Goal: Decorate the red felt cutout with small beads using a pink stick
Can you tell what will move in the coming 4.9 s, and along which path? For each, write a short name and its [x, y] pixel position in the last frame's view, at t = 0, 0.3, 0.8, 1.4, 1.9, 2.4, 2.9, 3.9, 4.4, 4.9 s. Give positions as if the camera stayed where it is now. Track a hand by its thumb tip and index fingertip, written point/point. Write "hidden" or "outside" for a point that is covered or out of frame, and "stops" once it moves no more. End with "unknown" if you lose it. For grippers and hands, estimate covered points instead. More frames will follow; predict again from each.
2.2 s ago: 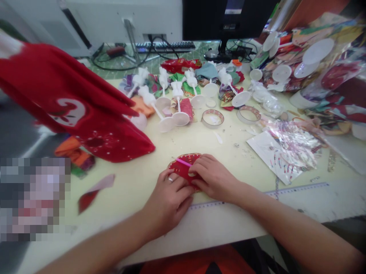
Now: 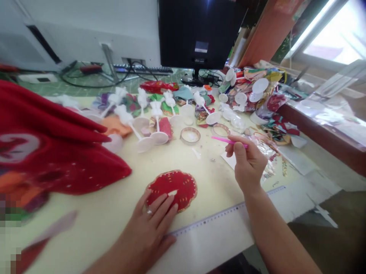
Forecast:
pink stick: [230, 142] [227, 151] [228, 144] [228, 148] [227, 148] [225, 146] [229, 145] [196, 179] [187, 188] [186, 189]
left hand: [178, 233]/[180, 208] [178, 225]/[178, 199] [171, 219]/[176, 200] [165, 215]/[174, 205] [166, 216]/[174, 207] [165, 217]/[173, 207] [164, 217]/[173, 209] [166, 220]/[167, 211] [168, 229]/[173, 219] [170, 229]/[173, 219]
right hand: [236, 144]/[229, 139] [232, 146]/[228, 150] [233, 140]/[229, 143] [230, 140]/[230, 147] [228, 140]/[228, 147] [227, 140]/[226, 147] [232, 139]/[230, 145] [203, 170]/[199, 177] [191, 181]/[192, 191] [190, 182]/[191, 192]

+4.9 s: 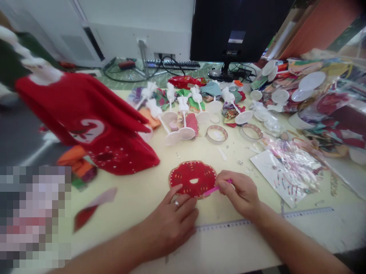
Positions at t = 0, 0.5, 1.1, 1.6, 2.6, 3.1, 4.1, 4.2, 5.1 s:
pink stick: [216, 188] [215, 189] [215, 188] [250, 165] [257, 154] [256, 153] [249, 162] [235, 174] [206, 195]
left hand: [195, 223]/[198, 214] [195, 224]/[198, 213] [200, 230]/[202, 209] [202, 232]/[203, 208] [200, 224]/[203, 213] [198, 224]/[202, 217] [197, 232]/[202, 227] [196, 233]/[202, 225] [197, 238]/[199, 228]
right hand: [221, 182]/[222, 193] [219, 182]/[219, 191] [218, 182]/[217, 190] [256, 161]/[252, 167] [259, 146]/[260, 154] [260, 146]/[260, 152] [253, 158]/[250, 162] [242, 170]/[237, 174] [213, 193]/[208, 197]

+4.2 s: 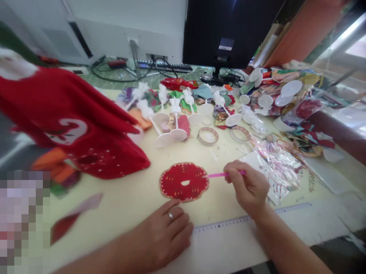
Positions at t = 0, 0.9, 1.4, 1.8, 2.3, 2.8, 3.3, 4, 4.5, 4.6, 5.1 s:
pink stick: [225, 174] [197, 197] stops
right hand: [231, 170]/[226, 175] [204, 194]/[198, 198] [204, 194]/[200, 200] [203, 195]/[200, 200] [202, 195]/[200, 200] [201, 194]/[200, 199] [200, 193]/[199, 198] stops

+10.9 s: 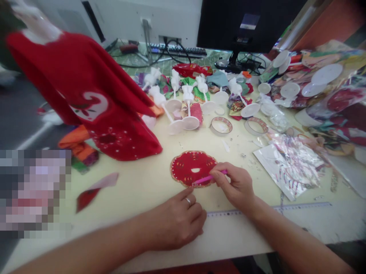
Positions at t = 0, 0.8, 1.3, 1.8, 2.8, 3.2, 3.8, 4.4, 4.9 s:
pink stick: [209, 177] [210, 177] [211, 176] [211, 176] [214, 176] [213, 173] [220, 175] hidden hidden
right hand: [214, 172]/[213, 177] [216, 170]/[213, 176] [218, 169]/[215, 176] [218, 170]/[214, 177] [221, 170]/[218, 177] [220, 167]/[217, 173] [231, 168]/[224, 174] [207, 187]/[201, 187] [203, 190]/[198, 188]

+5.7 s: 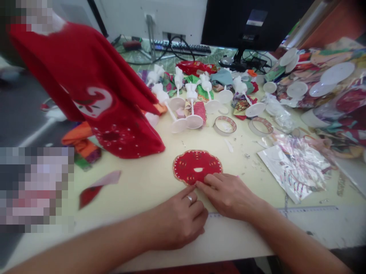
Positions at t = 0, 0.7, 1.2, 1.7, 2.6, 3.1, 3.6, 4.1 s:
pink stick: hidden hidden hidden [258, 180] [278, 146] [270, 147] [267, 147] [263, 149]
left hand: [204, 224]/[203, 215] [204, 223]/[203, 214] [204, 224]/[202, 214] [193, 196]/[196, 188] [194, 194]/[196, 185] stops
right hand: [206, 190]/[200, 187] [205, 191]/[200, 188] [211, 185]/[202, 181] [244, 171]/[241, 158] [299, 139]/[283, 145] [277, 139]/[270, 146] [270, 139]/[266, 146] [268, 140]/[264, 147]

